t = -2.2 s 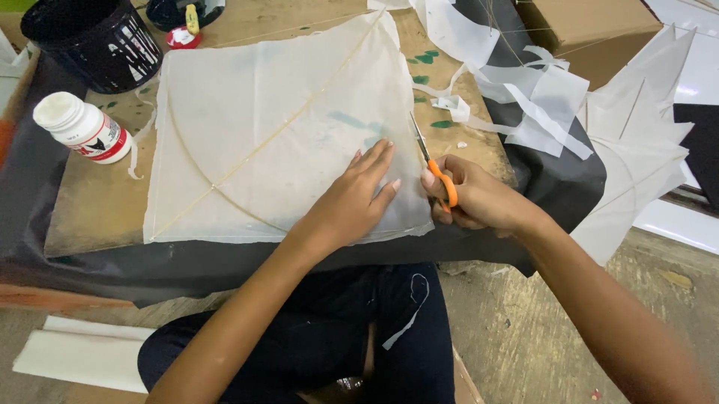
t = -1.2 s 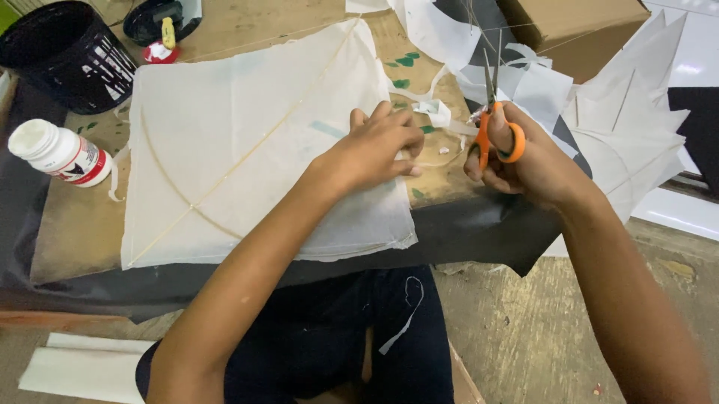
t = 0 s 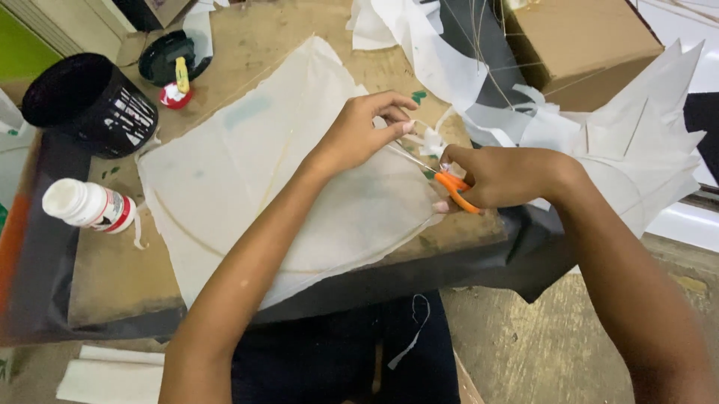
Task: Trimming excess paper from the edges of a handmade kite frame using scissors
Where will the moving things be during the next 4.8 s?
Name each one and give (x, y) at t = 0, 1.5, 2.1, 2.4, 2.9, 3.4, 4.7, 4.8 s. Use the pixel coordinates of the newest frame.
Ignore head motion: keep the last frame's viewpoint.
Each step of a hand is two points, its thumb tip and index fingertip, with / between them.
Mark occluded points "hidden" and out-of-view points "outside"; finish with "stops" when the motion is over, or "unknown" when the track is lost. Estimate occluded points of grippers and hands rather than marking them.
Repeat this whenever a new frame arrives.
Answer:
orange-handled scissors: (440, 178) (412, 109) (419, 123) (417, 118) (411, 113) (412, 110) (406, 104) (406, 102)
white paper kite with bamboo frame: (286, 180) (287, 165) (287, 165) (287, 165) (286, 164) (283, 161) (277, 156) (275, 155)
thin white paper strip: hidden hidden hidden hidden (386, 75) (382, 59) (375, 43) (376, 40)
left hand: (408, 127)/(417, 107) (385, 66)/(386, 57) (396, 101)/(401, 91) (394, 94)/(407, 77) (388, 75)/(396, 57) (384, 61)/(390, 45) (377, 46)/(381, 30) (378, 46)/(382, 31)
right hand: (443, 206)/(449, 179) (419, 134)/(435, 121) (437, 138)/(430, 137) (429, 141)/(436, 131) (413, 140)/(432, 129) (416, 136)/(426, 130) (409, 131)/(421, 126) (409, 127)/(423, 124)

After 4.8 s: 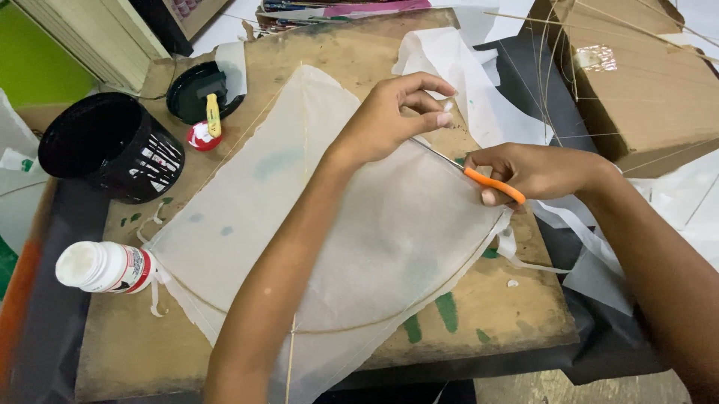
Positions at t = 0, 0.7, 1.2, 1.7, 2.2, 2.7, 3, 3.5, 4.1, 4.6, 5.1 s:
orange-handled scissors: (469, 172) (461, 163) (462, 164) (461, 162) (463, 163) (450, 161) (452, 158) (450, 158) (448, 157) (445, 156) (438, 149)
thin white paper strip: (446, 109) (446, 106) (455, 109) (451, 107) (450, 107) (426, 130) (422, 128) (431, 102) (434, 96) (422, 118) (422, 112)
left hand: (450, 117)/(453, 98) (447, 111)/(452, 92) (456, 118)/(460, 99) (452, 115)/(457, 98) (452, 114)/(455, 96) (443, 106)/(446, 88) (432, 102)/(435, 84) (434, 106)/(436, 88) (436, 102)/(439, 84) (432, 98)/(435, 80) (427, 93)/(431, 73)
right hand: (472, 203)/(485, 196) (467, 194)/(482, 188) (465, 190)/(485, 185) (465, 193)/(483, 187) (468, 195)/(478, 191) (451, 193)/(475, 185) (453, 189)/(472, 185) (455, 188)/(477, 182) (450, 185)/(472, 180) (450, 187)/(466, 183) (439, 176)/(468, 168)

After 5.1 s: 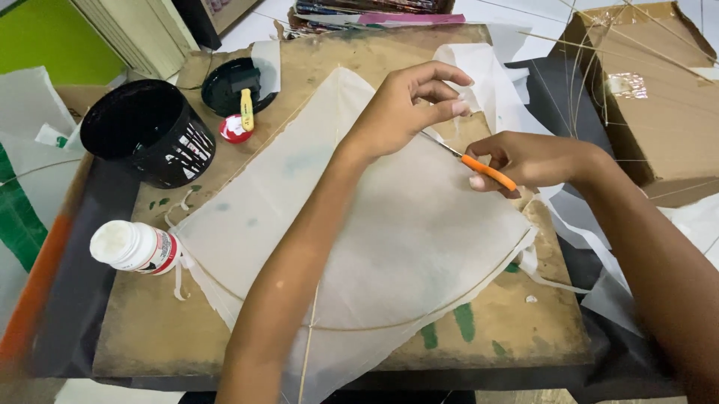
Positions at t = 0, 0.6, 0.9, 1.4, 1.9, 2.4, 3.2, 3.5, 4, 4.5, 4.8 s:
orange-handled scissors: (466, 159) (461, 161) (453, 157) (454, 158) (448, 157) (446, 158) (436, 153) (431, 148) (431, 146) stops
thin white paper strip: (457, 122) (442, 110) (441, 110) (435, 111) (432, 110) (431, 112) (428, 110) (424, 109) stops
left hand: (465, 105)/(470, 86) (451, 88)/(450, 71) (457, 85)/(456, 69) (447, 80)/(446, 62) (453, 77)/(451, 62) (450, 77)/(448, 61) (447, 74)/(446, 59) (447, 74)/(445, 58) stops
right hand: (466, 186)/(494, 181) (463, 192)/(482, 187) (452, 183)/(485, 179) (453, 185)/(481, 179) (442, 182)/(470, 182) (442, 185)/(467, 183) (432, 179)/(464, 169) (424, 171)/(459, 165) (427, 170)/(457, 166) (424, 166)/(458, 162) (421, 167)/(456, 162)

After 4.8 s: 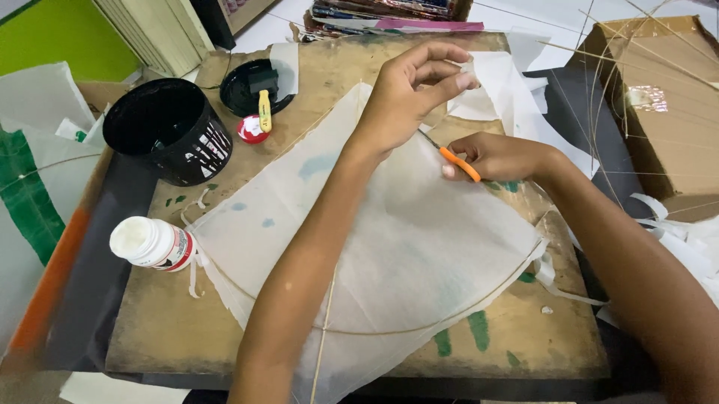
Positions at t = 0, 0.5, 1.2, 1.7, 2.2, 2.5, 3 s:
orange-handled scissors: (444, 151) (440, 148) (434, 147) (434, 146) (433, 144) (431, 144) (439, 136)
thin white paper strip: (444, 117) (441, 116) (433, 92) (407, 79) (411, 77) (410, 79) (422, 81)
left hand: (470, 79)/(467, 63) (469, 78)/(465, 62) (432, 51)/(425, 35) (399, 32)/(390, 23) (406, 31)/(397, 22) stops
right hand: (438, 174)/(473, 170) (434, 172)/(468, 169) (427, 169)/(465, 167) (428, 168)/(464, 166) (426, 166)/(461, 166) (424, 168)/(460, 166) (429, 156)/(455, 159)

